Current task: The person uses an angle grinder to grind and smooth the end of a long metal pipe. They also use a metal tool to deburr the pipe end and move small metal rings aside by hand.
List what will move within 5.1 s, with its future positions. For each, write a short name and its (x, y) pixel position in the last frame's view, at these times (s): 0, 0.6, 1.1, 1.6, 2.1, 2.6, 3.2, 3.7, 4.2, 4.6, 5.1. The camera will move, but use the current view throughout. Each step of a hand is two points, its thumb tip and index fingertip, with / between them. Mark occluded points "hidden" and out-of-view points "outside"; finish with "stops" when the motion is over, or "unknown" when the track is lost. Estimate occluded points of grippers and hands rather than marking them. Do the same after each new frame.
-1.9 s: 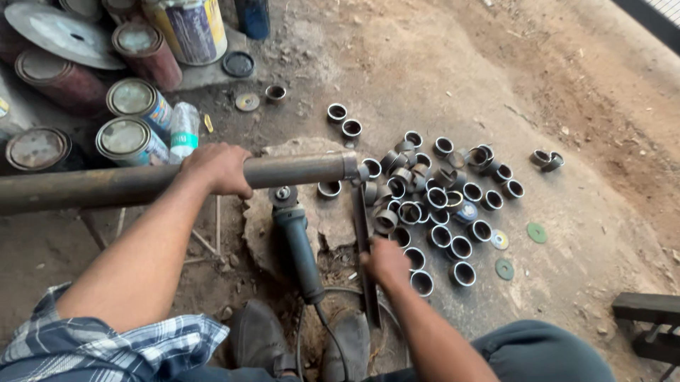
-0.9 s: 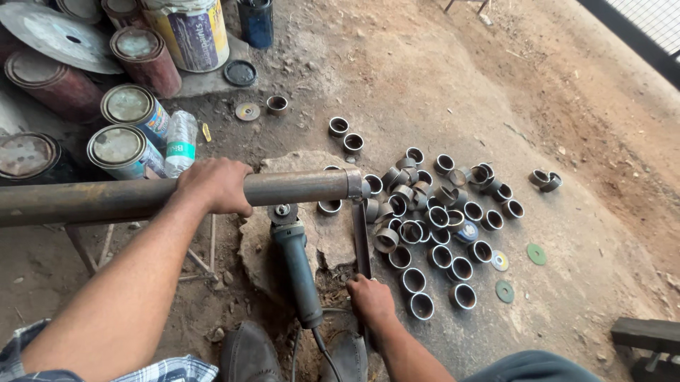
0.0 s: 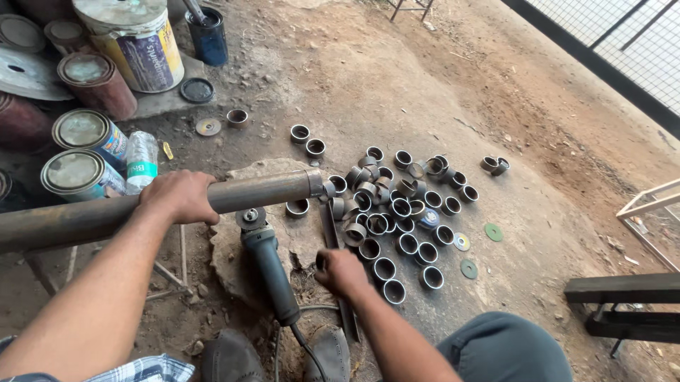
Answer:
long metal pipe: (161, 208) (137, 217) (123, 217) (118, 218) (118, 219) (122, 215) (117, 216) (117, 215) (121, 218) (113, 212) (121, 222)
left hand: (212, 221)/(212, 189) (213, 225)/(214, 195) (209, 225)/(209, 199) (211, 225)/(211, 198) (209, 225)/(210, 198) (207, 214)/(213, 183) (198, 219)/(204, 196) (197, 201)/(207, 191) (205, 212)/(218, 190) (198, 215)/(203, 194) (201, 205)/(214, 192)
right hand: (320, 272)/(322, 266) (331, 183)/(326, 177) (311, 172)/(310, 169) (311, 168)/(311, 169) (303, 164)/(308, 169) (307, 170)/(310, 171) stops

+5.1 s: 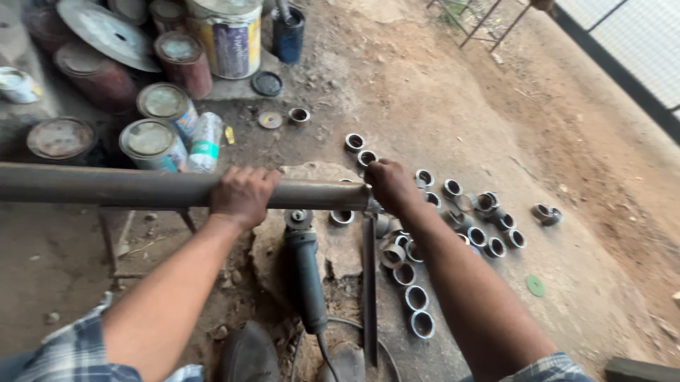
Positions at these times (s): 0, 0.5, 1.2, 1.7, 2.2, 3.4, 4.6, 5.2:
long metal pipe: (187, 189) (199, 186) (203, 184) (194, 182) (193, 184) (205, 179) (198, 184) (190, 178)
metal ring collar: (372, 199) (374, 197) (370, 194) (369, 193) (370, 193) (369, 186) (461, 205) (356, 286)
left hand: (259, 188)/(272, 179) (262, 196)/(271, 177) (257, 206)/(269, 176) (255, 193)/(264, 176) (258, 209)/(269, 182) stops
right hand: (367, 173)/(368, 174) (370, 172)/(369, 174) (366, 170)/(364, 171) (369, 172)/(368, 173) (368, 178)/(369, 180) (342, 259)/(343, 256) (450, 206)/(453, 211) (366, 317)/(345, 280)

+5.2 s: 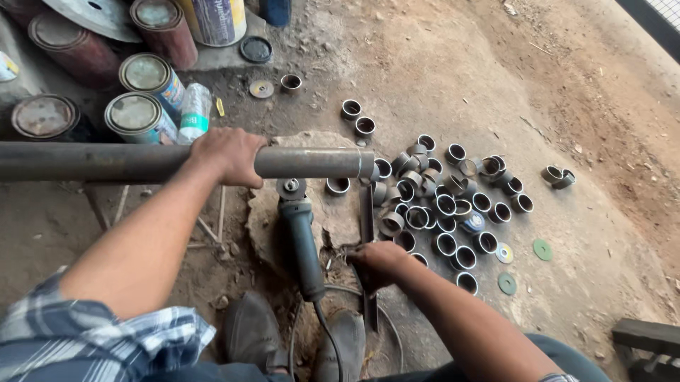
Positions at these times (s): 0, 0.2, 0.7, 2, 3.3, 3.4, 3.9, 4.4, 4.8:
angle grinder: (301, 237) (301, 237) (304, 240) (448, 234) (434, 245) (428, 244) (426, 235) (419, 236) (418, 237)
metal ring collar: (358, 267) (347, 283) hidden (344, 295) stops
left hand: (257, 189)/(259, 158) (260, 187)/(263, 157) (262, 188)/(267, 160) (384, 299)/(377, 247) (422, 319)/(398, 266) (414, 317)/(391, 269) (402, 306)/(380, 257) (396, 304)/(375, 259) (397, 303)/(375, 263)
right hand: (368, 297)/(348, 261) (364, 300)/(344, 260) (292, 260)/(323, 227) (396, 241)/(410, 190) (441, 205)/(395, 207) (437, 203)/(388, 207) (437, 202)/(385, 201) (427, 205)/(382, 207) (430, 207)/(386, 213)

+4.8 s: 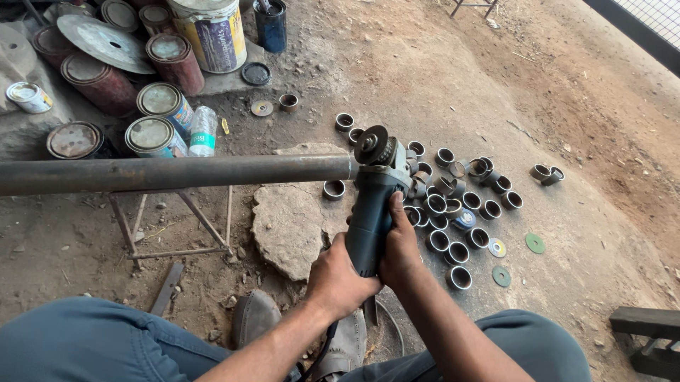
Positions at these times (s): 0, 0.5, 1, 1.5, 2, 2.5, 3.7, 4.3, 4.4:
angle grinder: (373, 210) (378, 216) (379, 212) (397, 219) (392, 224) (394, 218) (409, 211) stops
left hand: (375, 282)/(354, 248) (381, 287)/(359, 252) (376, 282)/(353, 246) (334, 277)/(331, 229) (212, 172)/(223, 156) (218, 190)/(225, 172) (231, 184)/(242, 172) (225, 182)/(237, 171) (226, 182)/(237, 171)
right hand: (400, 193)/(363, 203) (414, 197)/(372, 210) (367, 208)/(366, 215) (381, 215)/(385, 215) (380, 220)/(391, 219) (379, 212)/(385, 211) (392, 203)/(397, 205) stops

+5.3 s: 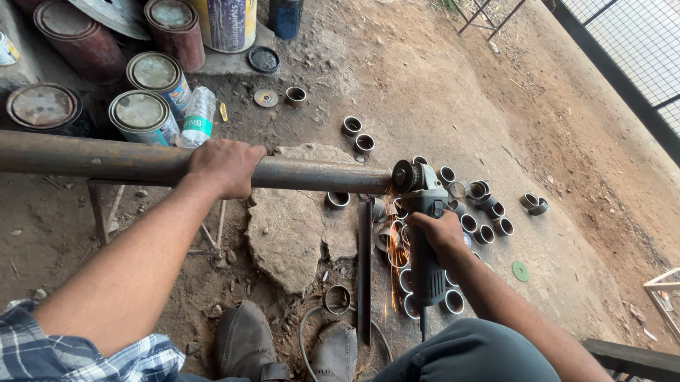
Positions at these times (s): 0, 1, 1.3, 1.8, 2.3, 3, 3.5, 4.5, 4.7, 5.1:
long metal pipe: (195, 168) (199, 168) (201, 167) (200, 168) (200, 166) (257, 169) (235, 171) (198, 167) stops

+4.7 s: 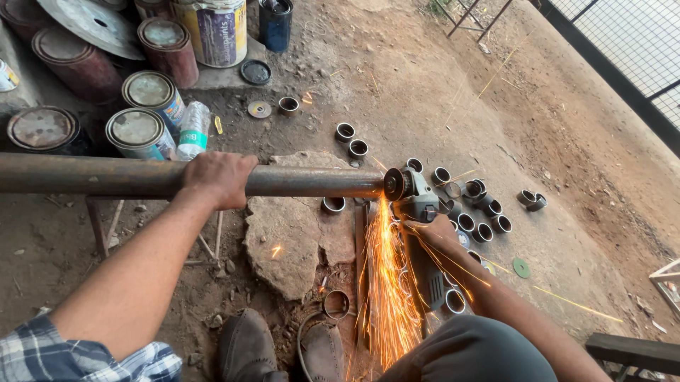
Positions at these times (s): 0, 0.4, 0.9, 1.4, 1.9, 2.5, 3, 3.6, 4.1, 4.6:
left hand: (235, 189)/(243, 175) (233, 187)/(242, 174) (232, 184)/(241, 173) (235, 192)/(245, 173) (233, 197)/(246, 174) (234, 198)/(244, 174) (233, 205)/(246, 179) (246, 186)/(256, 172) stops

